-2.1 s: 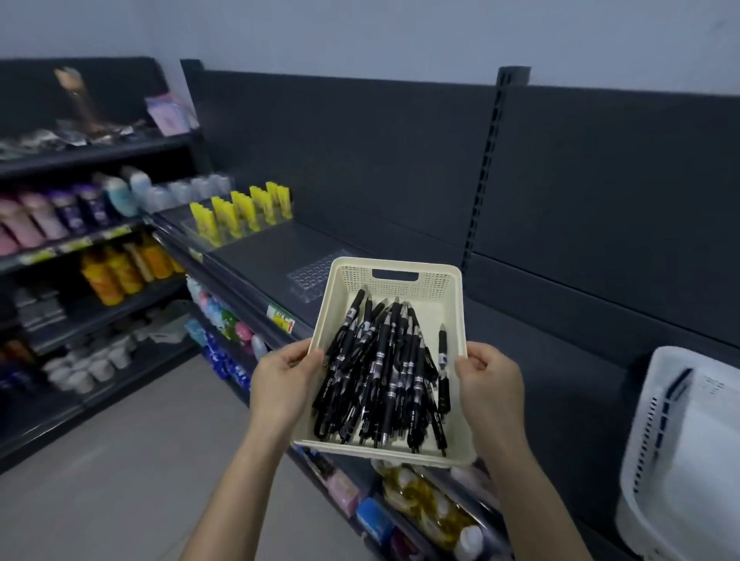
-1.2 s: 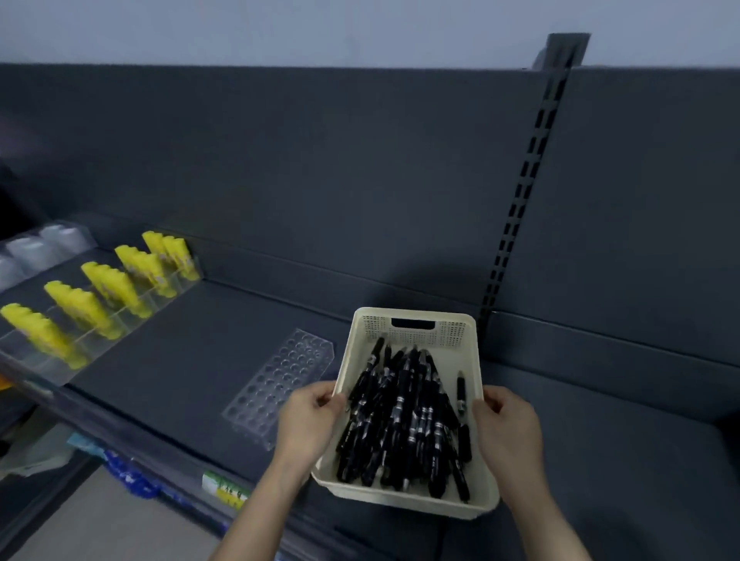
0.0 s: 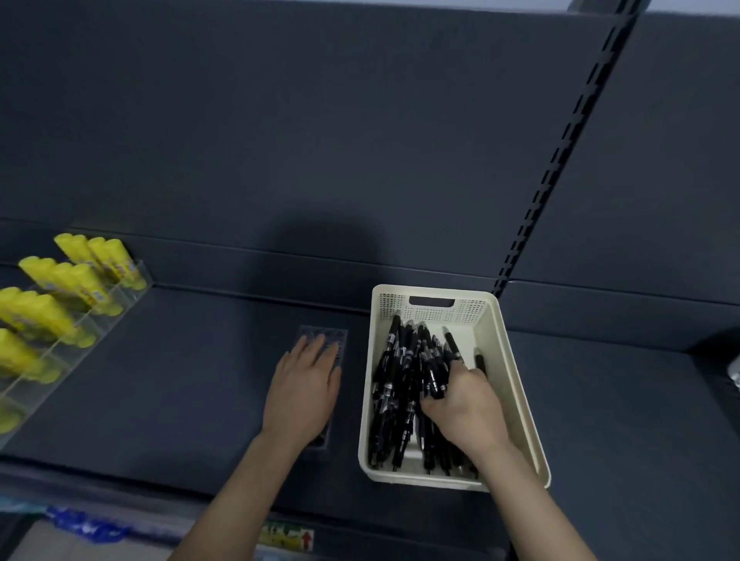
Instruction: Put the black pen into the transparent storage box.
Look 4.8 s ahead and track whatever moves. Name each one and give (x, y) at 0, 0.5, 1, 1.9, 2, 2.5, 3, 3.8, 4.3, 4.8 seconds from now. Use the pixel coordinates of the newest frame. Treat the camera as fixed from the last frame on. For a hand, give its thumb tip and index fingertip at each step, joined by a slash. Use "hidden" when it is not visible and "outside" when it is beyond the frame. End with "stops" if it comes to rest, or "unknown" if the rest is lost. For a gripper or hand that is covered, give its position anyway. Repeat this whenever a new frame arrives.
bunch of black pens: (435, 376) (431, 333) (329, 323) (263, 315) (260, 317) (240, 345) (236, 346) (259, 326) (250, 334) (248, 338)
black pen: hidden hidden hidden hidden hidden (315, 309) (299, 313) stops
black pen: hidden hidden hidden hidden hidden hidden hidden (286, 301) (343, 312) (328, 300)
left hand: (336, 366)/(330, 353) (371, 309)/(375, 300) (307, 328)/(326, 332) (274, 313)/(283, 312) (273, 312)/(280, 313) (251, 338)/(254, 337) (252, 337)/(252, 340) (278, 329)/(287, 319) (265, 328)/(268, 331) (264, 327)/(268, 334)
right hand: (426, 392)/(442, 384) (407, 329)/(412, 318) (303, 291)/(309, 294) (272, 346)/(269, 343) (282, 343)/(282, 337) (320, 285)/(331, 303) (297, 293)/(301, 303) (283, 310)/(284, 320) (346, 306)/(343, 311) (335, 299)/(337, 283)

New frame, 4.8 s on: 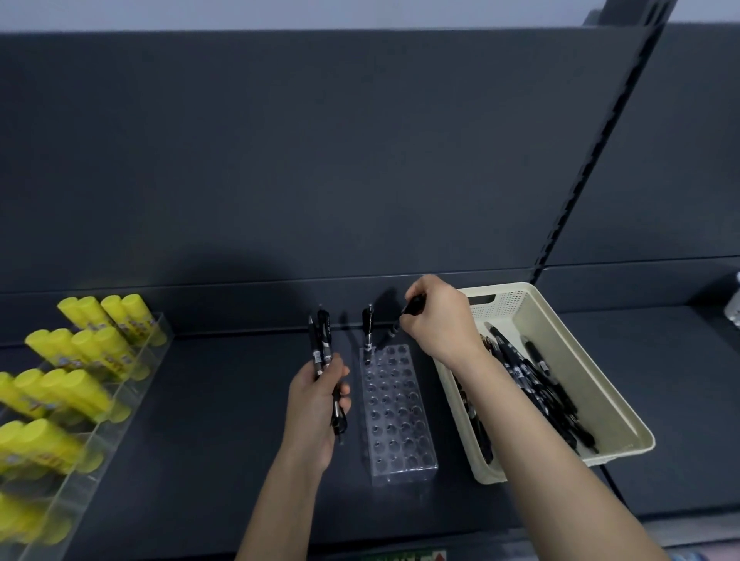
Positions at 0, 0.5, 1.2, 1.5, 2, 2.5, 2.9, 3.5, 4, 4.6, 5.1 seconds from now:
bunch of black pens: (327, 370) (328, 368) (360, 348) (343, 359) (333, 352) (342, 354) (340, 350) (332, 343) hidden hidden hidden
black pen: (406, 315) (385, 329) stops
black pen: hidden hidden (418, 312) (417, 306) (392, 322) (391, 327) stops
black pen: hidden hidden hidden hidden hidden hidden hidden hidden (360, 318) (427, 316) (407, 326)
black pen: hidden hidden hidden hidden hidden hidden hidden hidden (319, 323) (336, 328) (327, 338)
left hand: (343, 355)/(345, 361) (340, 358)/(346, 358) (372, 342)/(380, 354) (353, 354)/(362, 369) (346, 352)/(350, 364) (367, 381)/(359, 357) (365, 375)/(357, 353) (345, 332)/(359, 328) (340, 322)/(352, 320) (332, 342)/(334, 337) (319, 341)/(311, 336)
right hand: (407, 313)/(407, 297) (385, 334)/(390, 313) (421, 300)/(432, 300) (418, 306)/(425, 310) (395, 319)/(394, 318) (374, 338)/(375, 330) (379, 344)/(377, 329) (414, 320)/(412, 313) (394, 346)/(397, 345) (430, 300)/(435, 304) (406, 318)/(403, 313)

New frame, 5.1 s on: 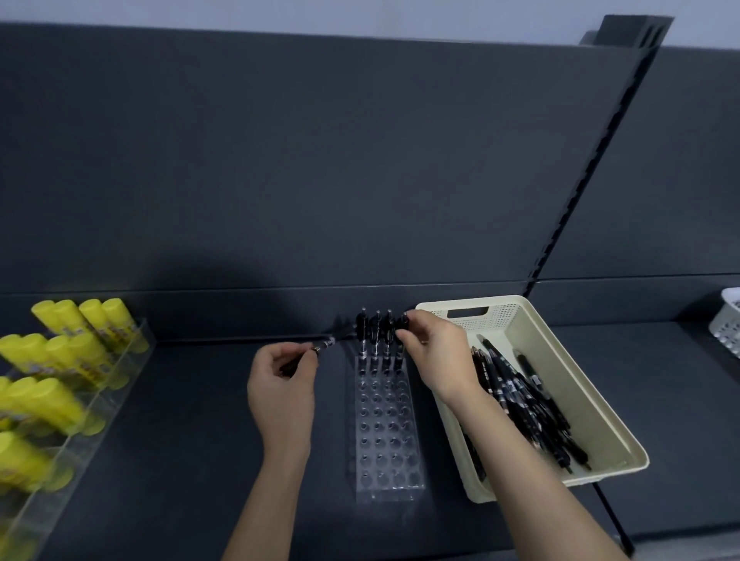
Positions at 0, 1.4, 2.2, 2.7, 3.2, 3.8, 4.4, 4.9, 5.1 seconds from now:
black pen: (318, 348) (359, 343) hidden hidden hidden hidden (362, 356) stops
bunch of black pens: hidden hidden hidden (497, 377) (492, 333) (411, 334) (309, 346) (309, 366) (305, 366)
black pen: hidden hidden hidden hidden hidden hidden (419, 314) (421, 333) (402, 336)
left hand: (309, 351)/(301, 346) (361, 342)/(361, 337) (370, 353)/(361, 351) (417, 361)/(419, 357) (454, 361)/(455, 364) (432, 355)/(439, 353) (331, 351)/(336, 360) (330, 366)/(332, 368) (323, 368)/(323, 369)
right hand: (399, 329)/(396, 324) (430, 342)/(423, 335) (433, 349)/(430, 343) (496, 392)/(510, 398) (478, 316)/(481, 323) (421, 329)/(421, 358) (435, 328)/(433, 320) (414, 323)/(427, 332) (396, 322)/(404, 328)

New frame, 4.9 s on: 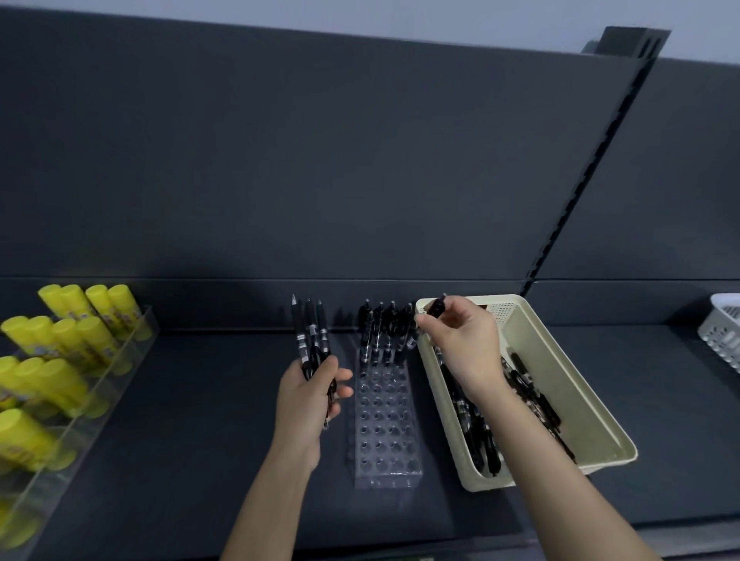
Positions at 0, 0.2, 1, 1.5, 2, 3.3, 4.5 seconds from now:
bunch of black pens: (313, 354) (309, 354) (331, 343) (316, 348) (311, 354) (332, 337) (329, 359)
black pen: (422, 326) (404, 328) (389, 340) (378, 348) (378, 348) (378, 348) hidden
black pen: hidden hidden (362, 329) (458, 314) (428, 327) (396, 351) hidden
left hand: (334, 355)/(336, 357) (327, 356)/(326, 358) (350, 351)/(353, 347) (335, 352)/(332, 378) (332, 359)/(326, 358) (353, 344)/(357, 348) (338, 361)/(344, 364)
right hand: (416, 316)/(429, 324) (398, 315)/(406, 320) (375, 345)/(370, 348) (466, 324)/(449, 320) (432, 313)/(438, 318) (394, 357)/(402, 361) (381, 369)/(372, 345)

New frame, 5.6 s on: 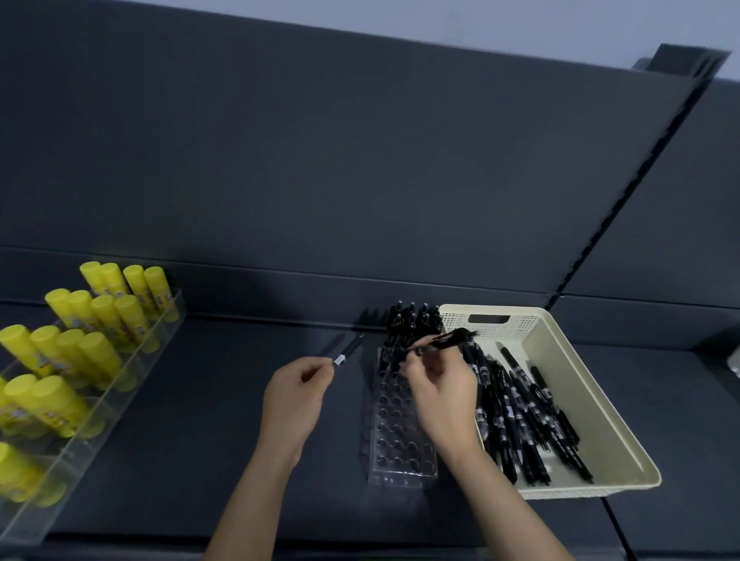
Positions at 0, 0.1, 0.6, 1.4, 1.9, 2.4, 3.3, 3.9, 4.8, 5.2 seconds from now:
black pen: (434, 346) (440, 345) (410, 360) (415, 351) (414, 353) hidden hidden hidden hidden hidden
black pen: (338, 361) (334, 366) (345, 359) (387, 340) (391, 348) hidden hidden hidden hidden hidden
bunch of black pens: hidden hidden hidden hidden hidden hidden (511, 353) (514, 295) (316, 345) (313, 372)
black pen: hidden hidden hidden hidden hidden hidden hidden hidden (383, 339) (408, 338)
left hand: (328, 365)/(341, 361) (326, 369)/(340, 354) (346, 333)/(341, 324) (389, 328)/(387, 314) (393, 347)/(389, 334) (496, 378)/(499, 360) (525, 369)/(518, 342) (537, 310)/(520, 280) (316, 312)/(282, 307) (309, 343)/(290, 345)
right hand: (412, 356)/(411, 352) (421, 354)/(418, 354) (400, 364)/(407, 368) (411, 339)/(413, 339) (410, 339)/(414, 345) (552, 375)/(541, 372) (590, 387)/(601, 400) (546, 351)/(527, 382) (405, 349)/(405, 334) (451, 316)/(448, 324)

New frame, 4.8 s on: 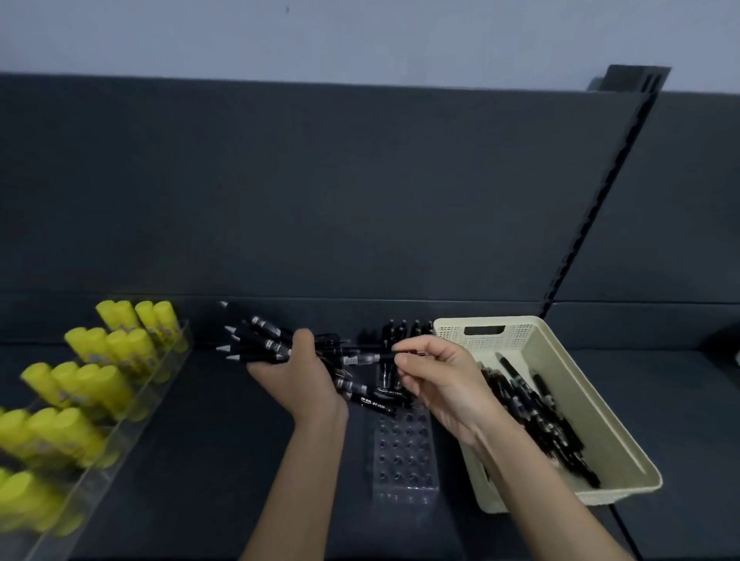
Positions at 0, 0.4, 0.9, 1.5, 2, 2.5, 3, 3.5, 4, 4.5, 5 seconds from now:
bunch of black pens: (310, 365) (311, 393) (318, 398) (319, 401) (321, 404) (343, 409) (348, 414) (357, 412) (353, 418) (350, 423) (348, 425)
black pen: (372, 356) (397, 353) (430, 355) (417, 362) (411, 366) hidden hidden hidden (407, 377) stops
black pen: hidden hidden hidden hidden hidden (355, 381) (376, 366) (383, 354) (447, 346) (429, 364) (425, 366)
left hand: (308, 334)/(277, 331) (305, 364)/(289, 368) (313, 370)/(300, 374) (313, 372)/(300, 376) (316, 371)/(305, 372) (344, 370)/(334, 369) (342, 369)/(339, 371) (364, 363)/(366, 364) (362, 377)/(352, 376) (359, 382)/(352, 383) (355, 381)/(347, 383)
right hand: (393, 364)/(392, 350) (436, 330)/(433, 337) (442, 349)/(441, 343) (416, 355)/(419, 349) (409, 360)/(426, 372) (362, 380)/(368, 390) (412, 358)/(407, 358) (406, 344)/(411, 359) (456, 315)/(456, 326) (427, 349)/(439, 361) (427, 356)/(442, 377)

